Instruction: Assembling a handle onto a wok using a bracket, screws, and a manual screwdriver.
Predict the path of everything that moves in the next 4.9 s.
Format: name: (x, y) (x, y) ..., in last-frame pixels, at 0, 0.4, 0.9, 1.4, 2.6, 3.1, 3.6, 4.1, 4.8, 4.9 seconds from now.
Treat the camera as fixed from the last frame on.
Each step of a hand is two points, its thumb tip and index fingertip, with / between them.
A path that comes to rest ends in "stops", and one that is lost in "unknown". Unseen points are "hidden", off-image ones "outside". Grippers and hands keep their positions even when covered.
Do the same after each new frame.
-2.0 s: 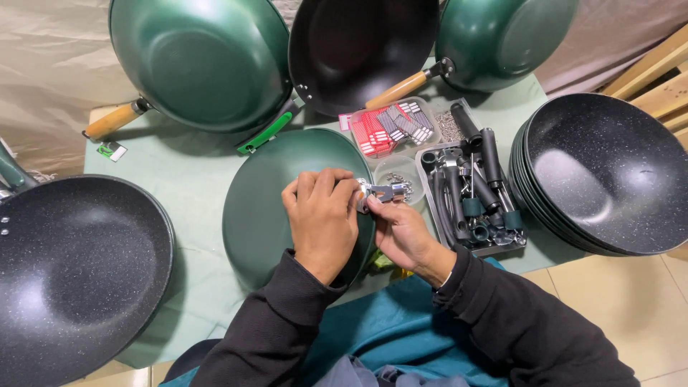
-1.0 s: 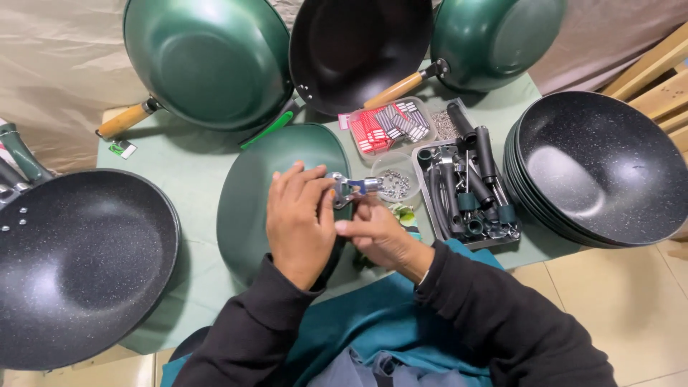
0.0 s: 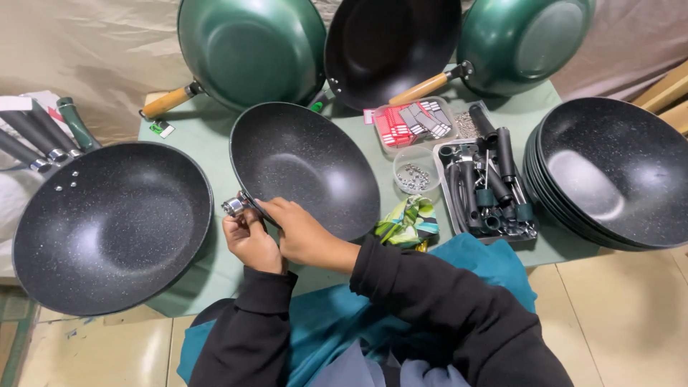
shiny metal handle bracket: (234, 205) (222, 225) (236, 230) (237, 227) (239, 227) (234, 222) stops
left hand: (250, 211)/(250, 215) (246, 220)/(249, 222) (248, 226)/(252, 222) (250, 218)/(252, 216) (255, 216)/(256, 213) (249, 219)/(251, 213) (248, 219)/(246, 214) (250, 216)/(248, 213) (256, 220)/(240, 223) (263, 217)/(241, 223)
right hand: (283, 232)/(257, 205) (259, 244)/(245, 222) (320, 208)/(310, 203) (424, 157)/(423, 157) (410, 175)/(407, 172) (406, 182)/(408, 181) (410, 180)/(413, 178) (411, 179)/(413, 178) (413, 170)/(417, 170) (414, 163)/(421, 163)

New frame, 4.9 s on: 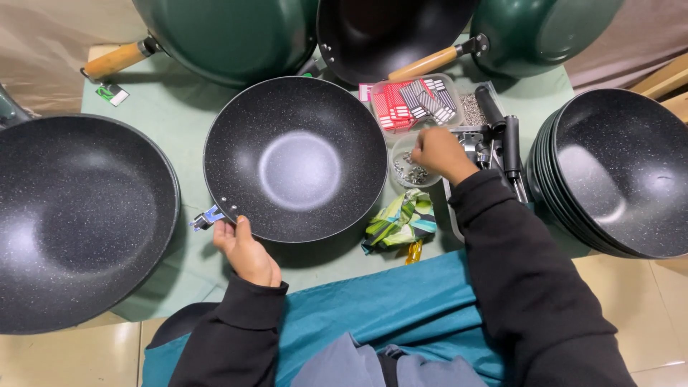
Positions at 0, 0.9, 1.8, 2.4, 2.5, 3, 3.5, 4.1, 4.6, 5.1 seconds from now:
left hand: (242, 213)/(216, 217) (232, 207)/(230, 200) (227, 229)/(224, 222) (229, 223)/(226, 218) (230, 223)/(227, 219) (232, 222)/(227, 218) (230, 224)/(228, 221) (233, 223)/(234, 221) stops
right hand: (415, 153)/(422, 153) (240, 213)/(242, 210) (238, 209)/(237, 209) (236, 214)/(235, 211) (235, 214)/(235, 212) (239, 215)/(238, 214) (243, 239)/(240, 216) (249, 244)/(239, 215) stops

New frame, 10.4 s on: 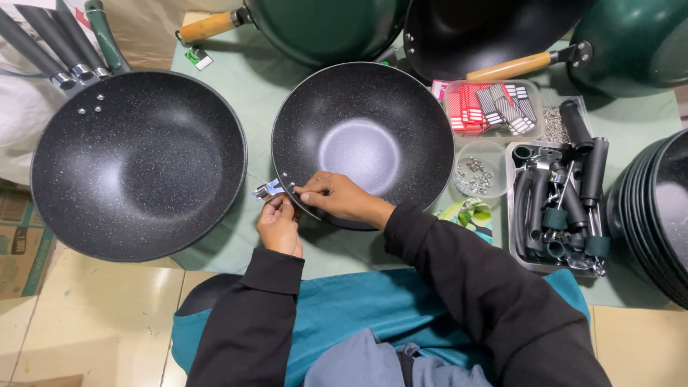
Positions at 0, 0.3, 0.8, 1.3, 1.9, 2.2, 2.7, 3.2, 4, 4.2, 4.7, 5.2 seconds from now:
right hand: (303, 197)/(297, 189) (308, 198)/(296, 191) (309, 199)/(297, 191) (307, 198)/(295, 190) (308, 200)/(296, 191) (305, 201)/(296, 191) (299, 214)/(295, 191) stops

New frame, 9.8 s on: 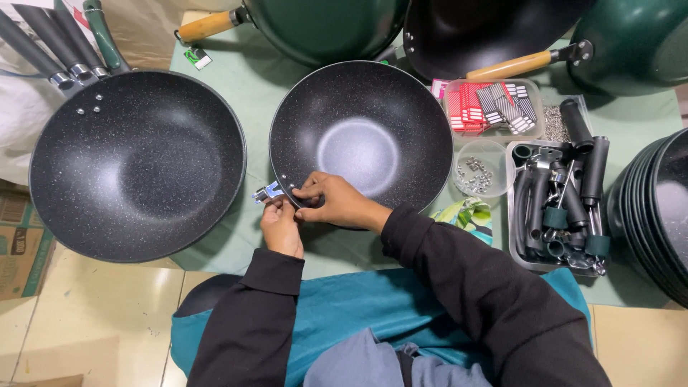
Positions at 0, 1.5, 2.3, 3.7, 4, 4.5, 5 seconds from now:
green wok with black speckled interior: (361, 145) (347, 160) (402, 151) (380, 158) stops
shiny metal handle bracket: (268, 192) (283, 150) (490, 77) (480, 125) stops
small silver nut: hidden (301, 167) (469, 108) hidden hidden hidden hidden
left hand: (287, 196)/(287, 195) (301, 172)/(297, 176) (462, 103)/(457, 111) (458, 145)/(456, 141) (459, 145)/(456, 141) (455, 144)/(457, 142) (450, 144)/(453, 142)
right hand: (298, 215)/(294, 193) (323, 200)/(309, 178) (454, 145)/(447, 127) (449, 169)/(445, 148) (449, 170)/(446, 148) (446, 172)/(443, 150) (444, 173)/(440, 153)

